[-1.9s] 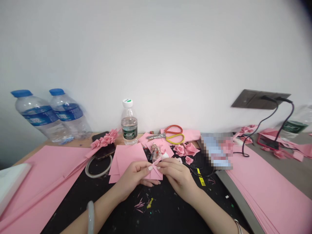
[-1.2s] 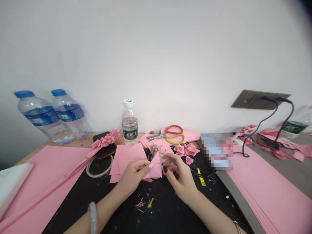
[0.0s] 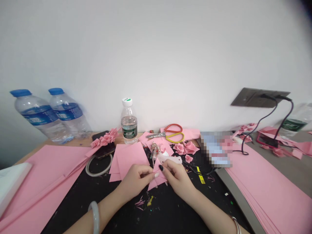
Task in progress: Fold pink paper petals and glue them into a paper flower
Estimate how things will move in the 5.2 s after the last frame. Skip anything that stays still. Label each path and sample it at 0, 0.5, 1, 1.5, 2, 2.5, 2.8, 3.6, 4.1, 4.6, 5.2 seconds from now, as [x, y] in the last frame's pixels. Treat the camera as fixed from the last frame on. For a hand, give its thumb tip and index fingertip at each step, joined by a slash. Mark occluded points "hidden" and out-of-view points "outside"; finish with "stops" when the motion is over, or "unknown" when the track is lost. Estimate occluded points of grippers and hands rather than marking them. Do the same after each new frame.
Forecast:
small folded pink paper: [157, 176] [157, 181] [156, 176] [158, 165] [152, 166] [154, 166] [154, 166] [154, 165] [155, 167] stops
left hand: [157, 173]/[146, 181] [159, 176]/[146, 182] [156, 170]/[145, 179] [151, 161]/[156, 166] [152, 160]/[148, 146] [155, 164]/[158, 161] [155, 164]/[156, 162] [158, 167]/[158, 164] [160, 171]/[156, 169] stops
right hand: [162, 167]/[166, 176] [162, 171]/[170, 179] [158, 169]/[164, 175] [165, 166]/[160, 168] [163, 179]/[154, 164] [161, 175]/[154, 171] [161, 176]/[153, 171] [163, 168]/[167, 173] [163, 165]/[166, 171] [162, 163]/[168, 169] [162, 162]/[168, 169]

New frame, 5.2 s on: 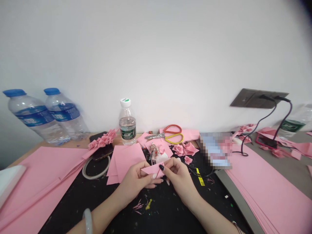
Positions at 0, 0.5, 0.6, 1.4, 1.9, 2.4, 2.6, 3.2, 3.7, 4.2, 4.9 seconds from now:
small folded pink paper: [155, 170] [154, 170] [154, 170] [152, 173] [153, 174] [151, 174] [151, 176] [152, 177] [153, 177] [154, 176] [156, 171]
left hand: [159, 174]/[154, 173] [158, 174]/[153, 173] [158, 173]/[155, 174] [160, 180]/[157, 174] [160, 182]/[158, 176] [160, 184]/[155, 178] [159, 187]/[154, 180] [159, 187]/[158, 179] [161, 183]/[162, 176] [160, 183]/[162, 182] [158, 172]/[161, 176]
right hand: [161, 164]/[166, 172] [161, 164]/[169, 171] [162, 165]/[169, 171] [160, 167]/[167, 169] [157, 173]/[162, 183] [158, 174]/[164, 187] [159, 173]/[164, 190] [160, 172]/[166, 182] [161, 170]/[166, 182] [162, 169]/[165, 177] [165, 168]/[162, 161]

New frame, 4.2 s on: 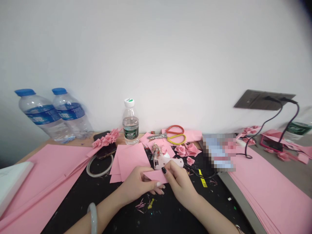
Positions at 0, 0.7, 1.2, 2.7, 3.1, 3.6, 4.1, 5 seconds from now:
small folded pink paper: [157, 176] [159, 171] [156, 173] [160, 180] [160, 186] [161, 188] [162, 194] [158, 178]
left hand: [163, 183]/[164, 182] [160, 172]/[164, 176] [158, 168]/[162, 172] [162, 181]/[163, 165] [164, 188]/[164, 163] [164, 190]/[164, 166] [165, 194]/[167, 167] [157, 173]/[158, 178]
right hand: [165, 169]/[168, 178] [167, 168]/[165, 161] [167, 172]/[158, 170] [171, 169]/[169, 172] [164, 176]/[169, 185] [163, 177]/[169, 190] [161, 181]/[171, 192] [162, 173]/[169, 182]

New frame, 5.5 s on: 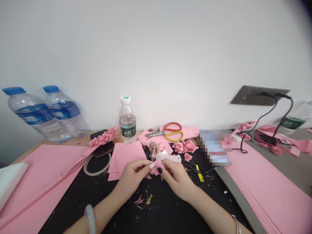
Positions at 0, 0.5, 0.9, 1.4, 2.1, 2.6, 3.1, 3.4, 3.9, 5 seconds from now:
small folded pink paper: [157, 168] [157, 167] [155, 164] [157, 165] [155, 169] [151, 168] [153, 168] [157, 179] [157, 179] [158, 174]
left hand: [154, 165]/[157, 167] [153, 166]/[158, 166] [154, 167]/[152, 169] [157, 170]/[152, 169] [157, 167]/[162, 166] [155, 165]/[158, 163] [156, 167]/[159, 165] [162, 179]/[164, 179] [160, 179]/[164, 179] [159, 174]/[163, 170]
right hand: [161, 168]/[164, 176] [160, 167]/[161, 170] [162, 167]/[157, 158] [166, 169]/[158, 158] [166, 168]/[158, 166] [163, 178]/[152, 162] [165, 171]/[158, 160] [160, 169]/[168, 180] [159, 170]/[165, 181] [162, 164]/[168, 176]

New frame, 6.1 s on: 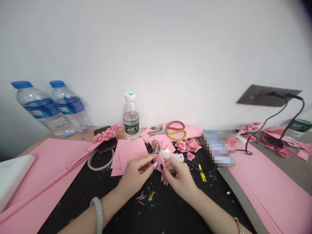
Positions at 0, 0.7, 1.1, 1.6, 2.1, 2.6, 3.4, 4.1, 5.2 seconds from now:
left hand: [156, 164]/[159, 155] [152, 163]/[158, 155] [152, 165]/[159, 156] [157, 161]/[156, 172] [161, 164]/[156, 174] [160, 164]/[156, 174] [159, 165]/[157, 176] [160, 165]/[157, 176] [156, 167]/[148, 180]
right hand: [162, 166]/[165, 172] [161, 171]/[164, 178] [162, 166]/[160, 168] [163, 165]/[160, 170] [162, 162]/[161, 168] [162, 163]/[160, 168] [157, 171]/[160, 168] [163, 162]/[164, 168] [163, 172]/[165, 176]

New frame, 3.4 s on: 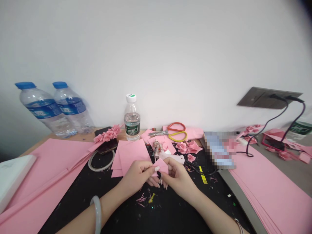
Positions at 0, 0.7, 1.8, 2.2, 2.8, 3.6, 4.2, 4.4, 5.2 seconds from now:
left hand: [160, 167]/[157, 177] [161, 167]/[158, 178] [157, 168]/[149, 182] [158, 169]/[157, 184] [156, 165]/[156, 175] [159, 166]/[162, 171] [160, 169]/[162, 175] [161, 170]/[163, 171] [159, 164]/[161, 162]
right hand: [158, 173]/[161, 170] [164, 164]/[165, 170] [164, 174]/[166, 178] [164, 171]/[164, 180] [165, 168]/[163, 162] [168, 168]/[160, 156] [170, 167]/[164, 158] [169, 166]/[164, 162] [165, 174]/[157, 161]

